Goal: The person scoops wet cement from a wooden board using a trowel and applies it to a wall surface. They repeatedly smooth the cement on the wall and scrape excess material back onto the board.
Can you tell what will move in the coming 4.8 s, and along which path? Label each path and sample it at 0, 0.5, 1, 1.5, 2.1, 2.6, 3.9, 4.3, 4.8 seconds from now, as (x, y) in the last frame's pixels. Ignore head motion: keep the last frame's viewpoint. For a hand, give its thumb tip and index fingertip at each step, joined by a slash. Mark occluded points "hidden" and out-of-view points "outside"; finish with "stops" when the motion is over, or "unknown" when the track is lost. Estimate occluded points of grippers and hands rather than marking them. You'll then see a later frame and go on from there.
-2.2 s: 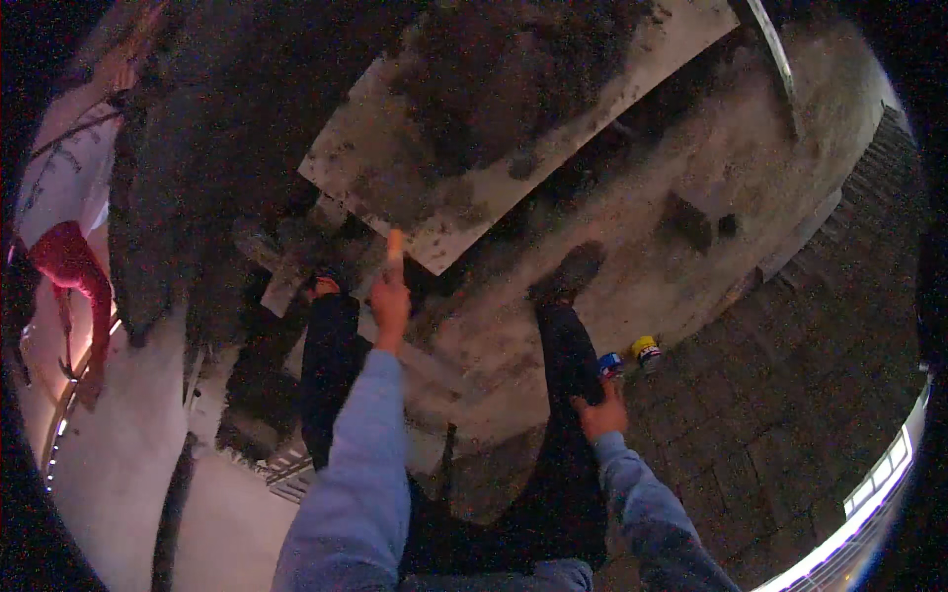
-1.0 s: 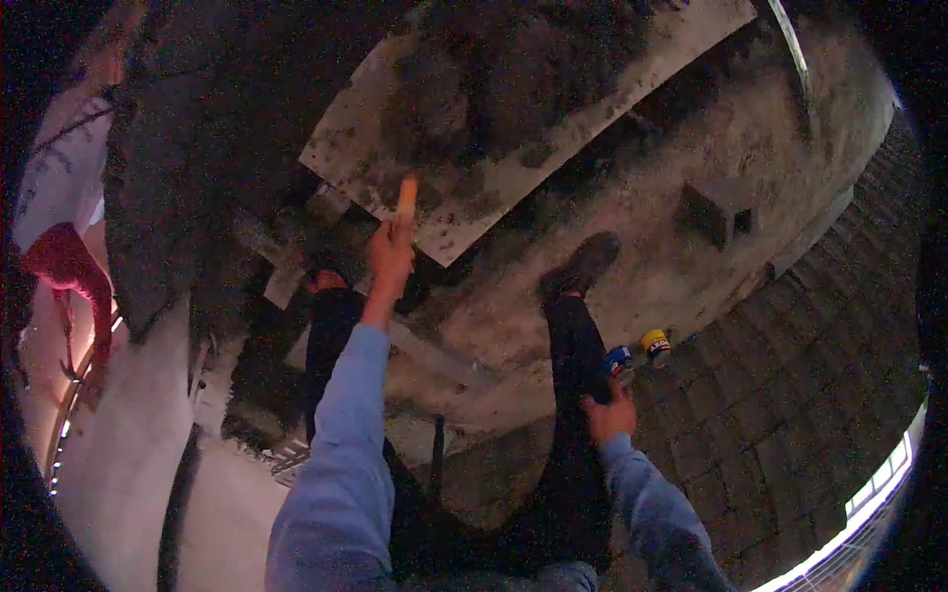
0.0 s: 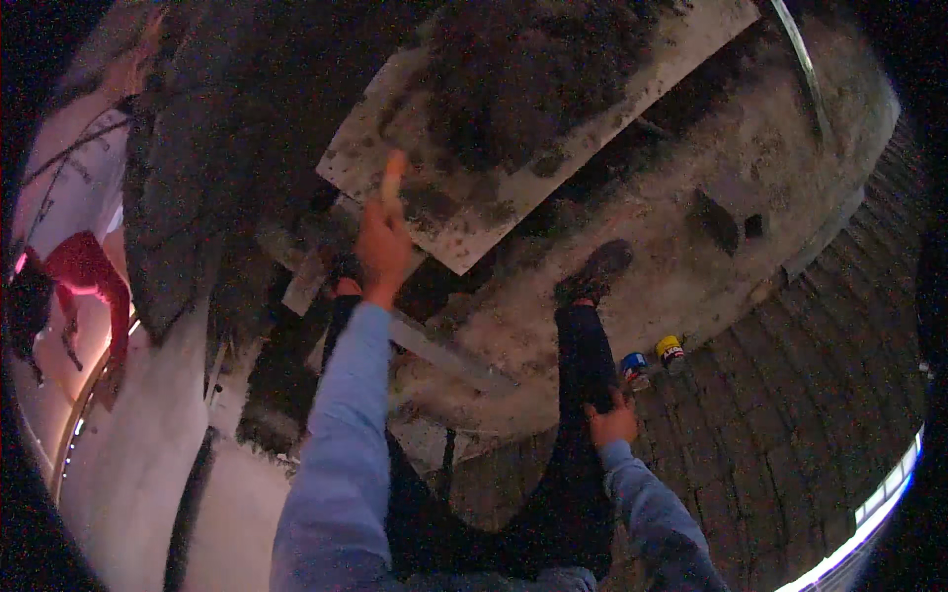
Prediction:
trowel with orange wooden handle: (398, 154) (421, 76) (456, 121) (414, 155) (397, 184) (452, 167) (361, 28) (347, 22) (406, 27)
left hand: (398, 206)/(379, 197) (414, 122)/(401, 106) (457, 176)/(442, 163) (421, 189)/(420, 194) (405, 235)/(380, 215) (443, 223)/(426, 197) (347, 55)/(335, 54) (334, 55)/(323, 59) (384, 51)/(374, 51)
right hand: (589, 411)/(614, 391) (583, 390)/(609, 370) (581, 375)/(607, 357) (587, 368)/(611, 349) (579, 391)/(604, 372) (569, 393)/(596, 375) (574, 354)/(602, 326) (587, 336)/(618, 312) (591, 347)/(622, 326)

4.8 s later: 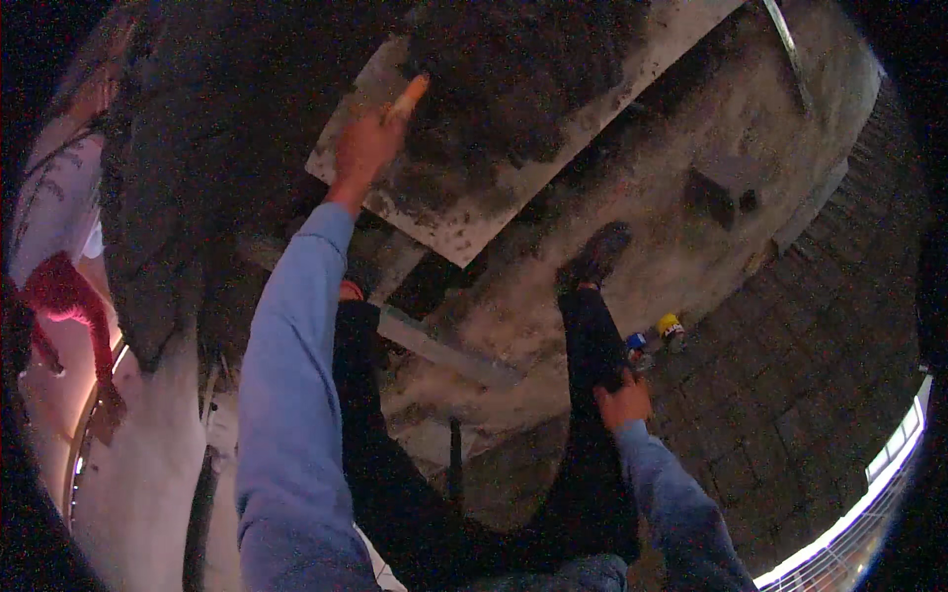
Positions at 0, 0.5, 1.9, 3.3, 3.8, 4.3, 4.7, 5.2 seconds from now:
trowel with orange wooden handle: (422, 78) (458, 161) (417, 224) (394, 226) (408, 263) (287, 239) (132, 49) hidden
left hand: (401, 108)/(387, 103) (449, 210)/(433, 192) (414, 266)/(390, 249) (386, 259)/(383, 248) (400, 306)/(405, 314) (261, 317)/(270, 317) (113, 97)/(129, 111) unknown
right hand: (599, 391)/(625, 369) (589, 403)/(613, 380) (588, 409)/(611, 388) (570, 430)/(591, 411) (588, 406)/(612, 373) (559, 390)/(584, 369) (517, 436)/(550, 424) (508, 427)/(533, 414)

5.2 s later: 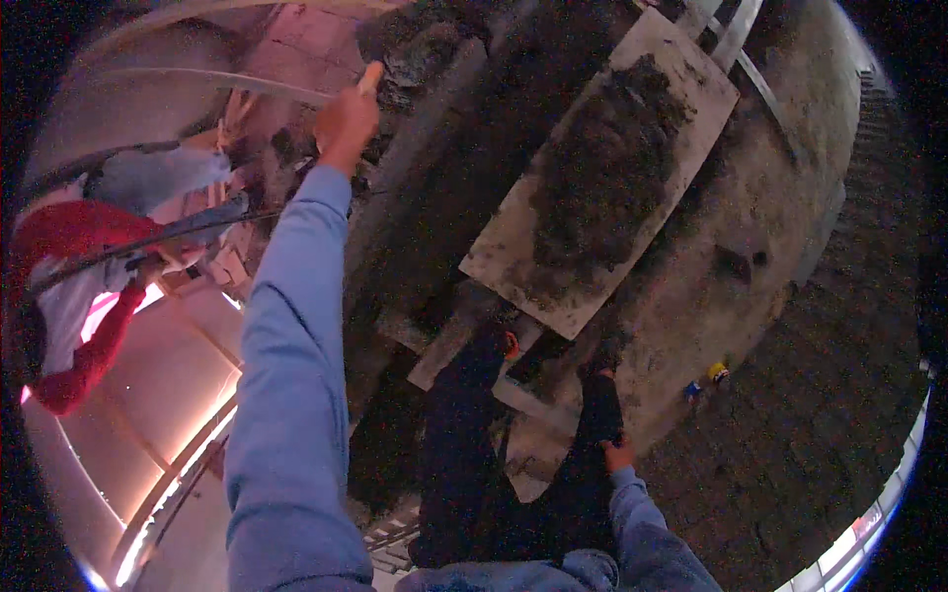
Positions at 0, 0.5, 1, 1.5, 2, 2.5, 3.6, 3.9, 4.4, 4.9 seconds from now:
trowel with orange wooden handle: (379, 64) (355, 202) (407, 119) (397, 166) (483, 303) (580, 282) (453, 254) (415, 182) (403, 250) (445, 284)
left hand: (369, 88)/(352, 93) (357, 256)/(340, 240) (407, 167)/(404, 134) (396, 221)/(380, 196) (484, 348)/(466, 343) (584, 300)/(575, 310) (443, 292)/(432, 297) (409, 224)/(390, 225) (407, 311)/(388, 288) (469, 331)/(442, 320)
right hand: (600, 442)/(617, 434) (595, 460)/(613, 450) (589, 464)/(604, 455) (595, 452)/(614, 442) (617, 446)/(637, 430) (660, 437)/(675, 414) (611, 444)/(631, 428) (601, 456)/(623, 442) (584, 468)/(602, 455) (627, 443)/(651, 424)

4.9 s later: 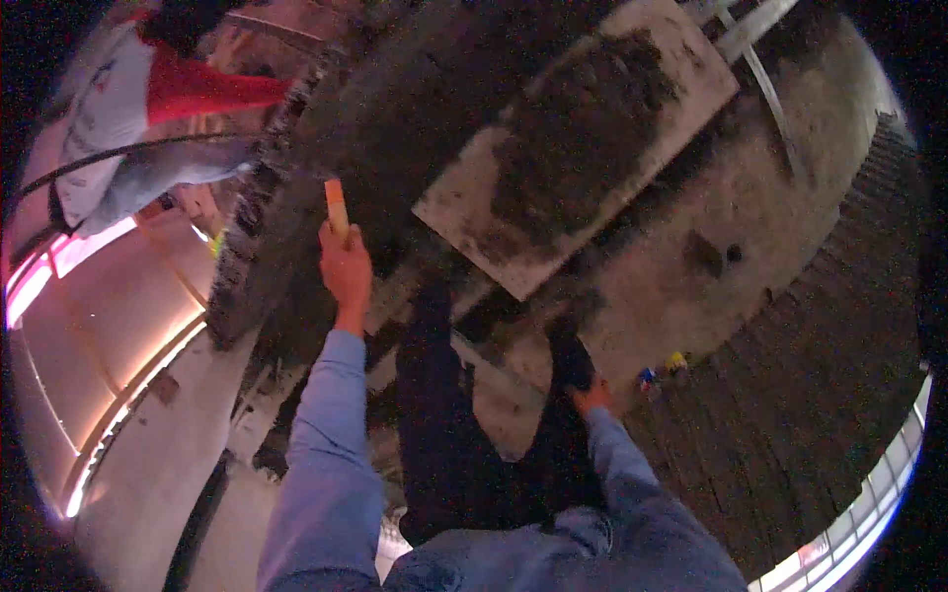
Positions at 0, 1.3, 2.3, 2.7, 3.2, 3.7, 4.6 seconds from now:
trowel with orange wooden handle: (332, 179) (486, 267) (221, 230) (245, 137) (238, 166) (231, 223) (227, 237)
left hand: (355, 229)/(329, 219) (481, 295)/(471, 304) (216, 269)/(218, 271) (232, 174)/(227, 172) (233, 212)/(226, 203) (231, 266)/(220, 255) (228, 280)/(218, 269)
right hand: (566, 390)/(598, 372) (594, 408)/(618, 379) (518, 405)/(543, 382) (502, 416)/(528, 395) (504, 413)/(529, 390) (509, 414)/(531, 400) (500, 416)/(520, 399)

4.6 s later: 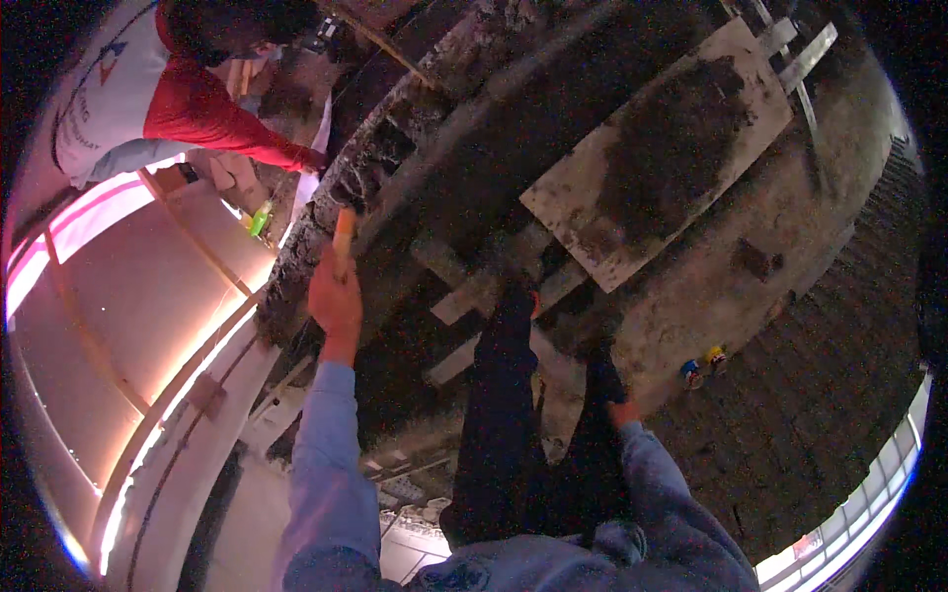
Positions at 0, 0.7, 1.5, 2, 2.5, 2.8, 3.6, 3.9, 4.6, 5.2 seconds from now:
trowel with orange wooden handle: (347, 210) (372, 248) (669, 213) (655, 242) (548, 289) (376, 293) (317, 247) (335, 188) (333, 245) (314, 310)
left hand: (347, 264)/(330, 250) (392, 305)/(366, 301) (678, 226)/(675, 232) (656, 264)/(645, 271) (540, 324)/(533, 328) (371, 329)/(360, 332) (313, 285)/(299, 276) (333, 230)/(324, 219) (326, 295)/(310, 278) (326, 353)/(310, 343)
right hand: (608, 402)/(623, 385) (630, 397)/(643, 371) (679, 401)/(696, 380) (667, 406)/(684, 385) (634, 415)/(655, 388) (600, 410)/(624, 389) (564, 407)/(585, 387) (574, 414)/(596, 397) (579, 422)/(600, 404) (592, 435)/(616, 415)

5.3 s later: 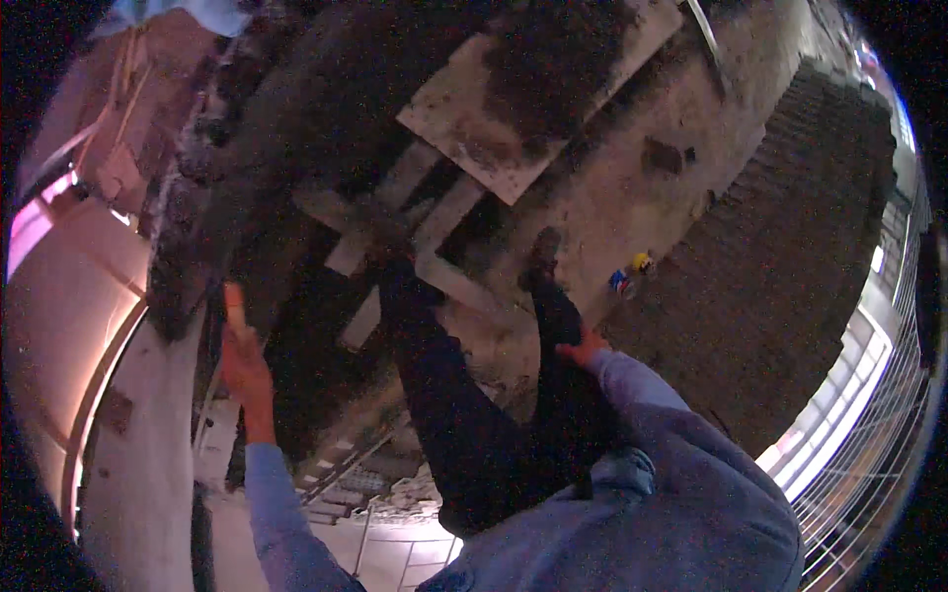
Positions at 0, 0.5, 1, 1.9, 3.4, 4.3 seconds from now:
trowel with orange wooden handle: (231, 284) (493, 223) (579, 127) (501, 105) (425, 234) (194, 299)
left hand: (247, 324)/(228, 317) (502, 254)/(486, 259) (581, 146)/(575, 156) (495, 139)/(488, 124) (416, 271)/(411, 274) (202, 335)/(189, 332)
right hand: (557, 350)/(578, 322) (612, 327)/(622, 298) (619, 317)/(630, 295) (554, 344)/(568, 321) (556, 334)/(566, 306) (499, 367)/(516, 342)

